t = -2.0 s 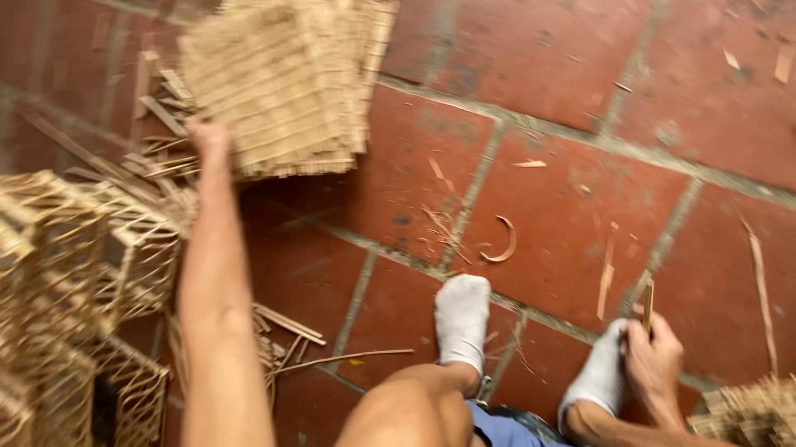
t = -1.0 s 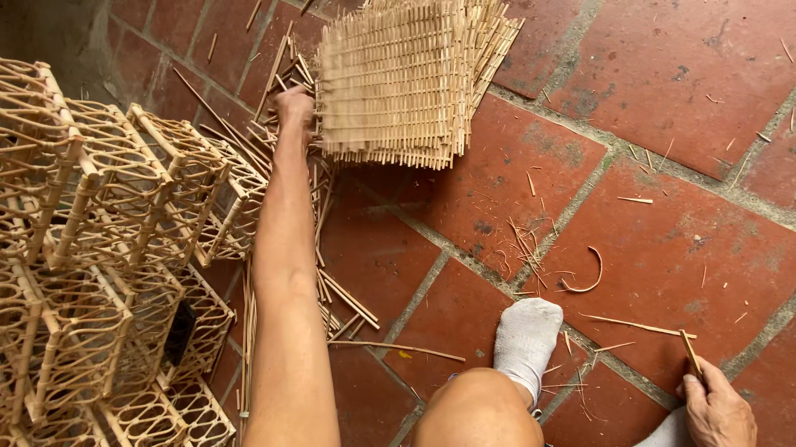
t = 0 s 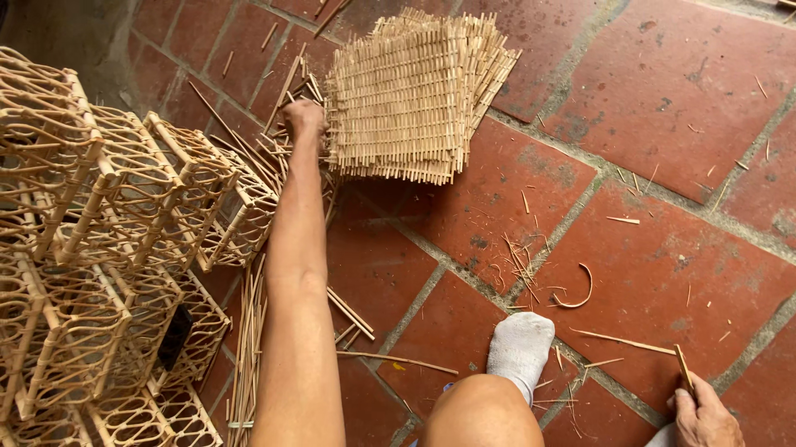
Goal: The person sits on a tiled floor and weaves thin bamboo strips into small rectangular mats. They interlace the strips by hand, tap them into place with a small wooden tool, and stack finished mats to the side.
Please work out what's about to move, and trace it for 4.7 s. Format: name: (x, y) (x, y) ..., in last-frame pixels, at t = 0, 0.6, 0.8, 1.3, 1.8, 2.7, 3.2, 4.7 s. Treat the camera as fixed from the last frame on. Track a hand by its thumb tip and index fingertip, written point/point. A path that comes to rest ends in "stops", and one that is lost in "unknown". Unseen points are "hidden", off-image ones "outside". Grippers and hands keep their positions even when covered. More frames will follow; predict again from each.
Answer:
woven bamboo mat: (393, 97) (396, 94) (396, 97) (409, 103) (412, 97) (433, 62) (668, 292) (668, 292)
small flat wooden tool: (685, 372) (688, 372) (699, 358) (495, 92) (470, 85) (549, 10) outside (683, 405)
left hand: (323, 106)/(313, 94) (362, 122)/(342, 108) (362, 126)/(341, 113) (374, 135)/(368, 124) (359, 139)/(366, 119) (340, 104)/(350, 92) (485, 208)/(488, 203) (624, 331)/(650, 294)
right hand: (674, 384)/(679, 367) (681, 392)/(686, 376) (687, 361)/(688, 354) (496, 101)/(495, 119) (480, 87)/(471, 71) (515, 57)/(519, 52) outside (684, 400)/(687, 388)

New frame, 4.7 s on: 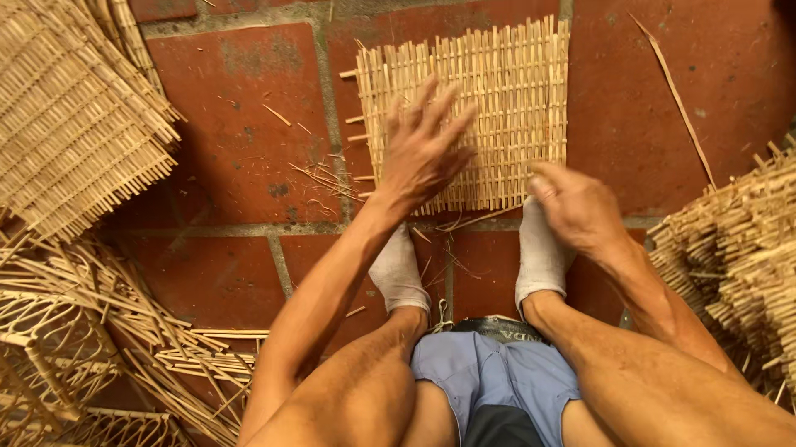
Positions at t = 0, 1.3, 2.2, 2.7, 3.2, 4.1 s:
small flat wooden tool: (547, 178) (546, 208) (576, 215) (573, 213) (539, 210) (514, 195)
left hand: (473, 151)/(469, 102) (508, 165)/(517, 104) (539, 171)/(565, 124) (534, 171)/(561, 125) (506, 179)/(525, 117) (482, 171)/(497, 103)
right hand: (544, 174)/(544, 160) (532, 199)/(529, 205) (564, 203)/(566, 204) (561, 198)/(561, 202) (520, 209)/(520, 206) (492, 198)/(497, 197)

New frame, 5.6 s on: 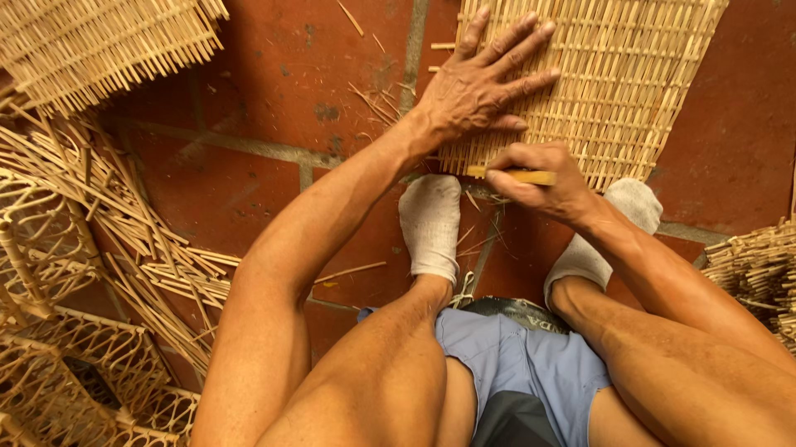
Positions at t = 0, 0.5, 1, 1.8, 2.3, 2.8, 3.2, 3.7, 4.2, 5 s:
small flat wooden tool: (514, 175) (493, 171) (533, 180) (488, 156) (484, 161) (581, 145) (510, 150) (533, 153) (509, 203) (525, 202)
left hand: (527, 137)/(563, 66) (527, 140)/(565, 71) (509, 78)/(552, 50) (503, 62)/(532, 60) (489, 99)/(534, 63) (487, 175)/(523, 63) (480, 183)/(520, 84) (491, 165)/(524, 129) (491, 172)/(528, 122) (486, 191)/(506, 113)
right hand: (494, 171)/(496, 172) (476, 168)/(480, 169) (520, 128)/(521, 147) (496, 154)/(502, 164) (483, 159)/(485, 166) (548, 151)/(542, 145) (507, 152)/(519, 166) (522, 157)/(519, 160) (503, 205)/(504, 186) (516, 234)/(521, 184)

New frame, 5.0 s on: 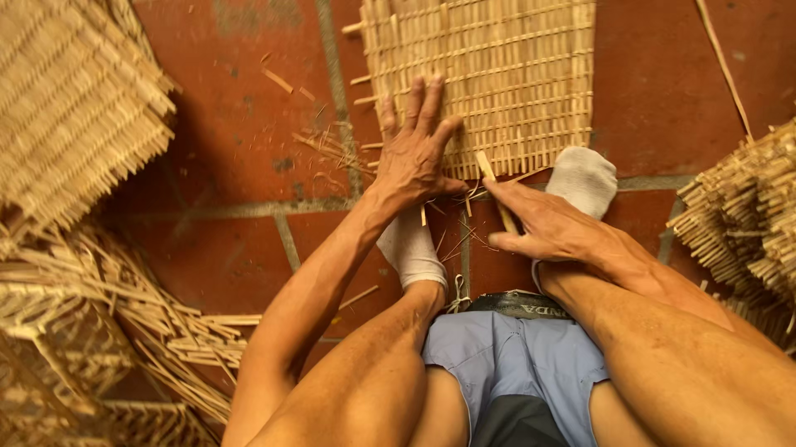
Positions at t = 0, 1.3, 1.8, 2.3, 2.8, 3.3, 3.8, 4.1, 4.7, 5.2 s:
small flat wooden tool: (498, 196) (482, 205) (512, 199) (504, 200) (518, 197) (549, 171) outside outside outside outside
left hand: (463, 196)/(459, 119) (464, 201)/(458, 120) (487, 138)/(478, 87) (513, 117)/(506, 50) (529, 126)/(530, 56) (533, 122)/(536, 53) (542, 160)/(551, 90) (539, 167)/(550, 95) (541, 166)/(552, 94) (553, 146)/(555, 82)
right hand: (498, 229)/(489, 180) (476, 207)/(477, 198) (509, 209)/(511, 174) (501, 206)/(513, 202) (516, 204)/(529, 197) (544, 164)/(555, 154) outside outside outside outside

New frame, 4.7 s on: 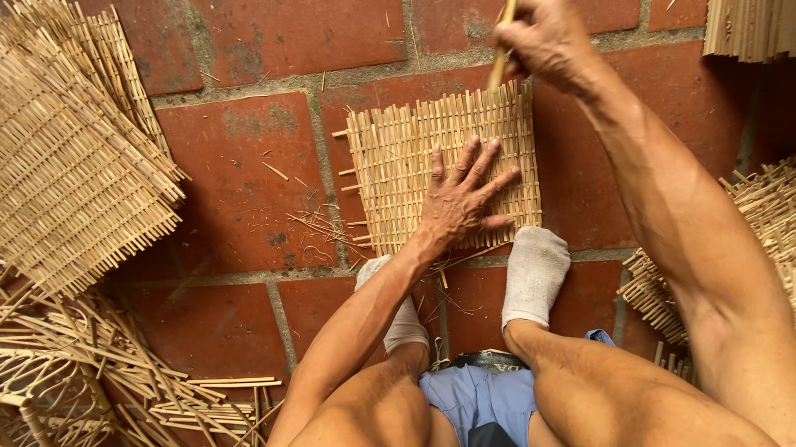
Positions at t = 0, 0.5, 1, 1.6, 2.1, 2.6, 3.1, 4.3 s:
small flat wooden tool: (502, 47) (558, 39) (510, 53) (502, 39) (441, 57) (412, 68) (401, 70) (384, 106)
left hand: (512, 230)/(516, 169) (521, 212)/(518, 159) (536, 220)/(535, 163) (525, 211)/(519, 152) (499, 219)/(483, 158) (491, 217)/(475, 159) (491, 218)/(476, 157) (475, 185)/(449, 143)
right hand: (500, 21)/(500, 36) (551, 12)/(548, 33) (494, 62)/(505, 69) (486, 35)/(490, 45) (423, 53)/(445, 77) (397, 60)/(413, 88) (391, 54)/(404, 81) (401, 106)/(405, 123)

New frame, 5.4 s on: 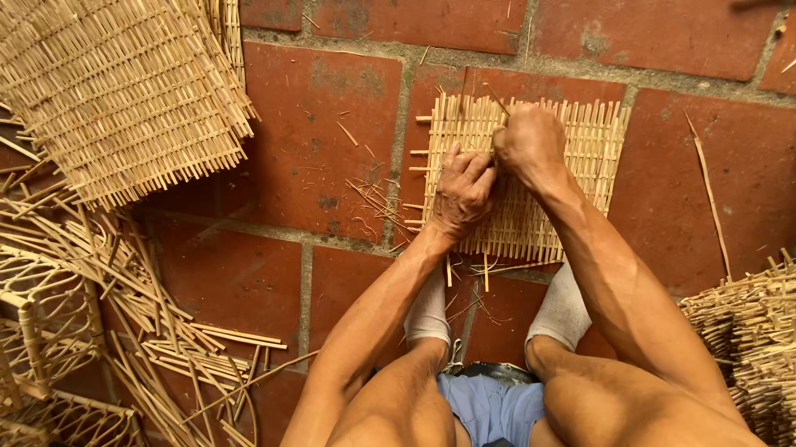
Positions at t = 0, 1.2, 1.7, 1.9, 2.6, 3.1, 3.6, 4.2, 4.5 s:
woven bamboo mat: (522, 179) (522, 179) (522, 179) (522, 179) (522, 179) (517, 178) outside outside outside
small flat wooden tool: (499, 102) (602, 108) (650, 86) (651, 98) (705, 103) (615, 160) outside outside outside
left hand: (494, 167)/(492, 167) (565, 205)/(572, 172) (575, 212)/(582, 168) (577, 212)/(583, 169) (471, 209)/(468, 209) (405, 183)/(401, 169) (396, 149)/(405, 131) (396, 183)/(402, 167) (370, 179)/(372, 161)
right hand: (509, 118)/(507, 137) (601, 132)/(596, 145) (611, 112)/(609, 117) (620, 123)/(615, 134) (677, 129)/(665, 121) (592, 180)/(593, 175) (783, 171)/outside outside outside

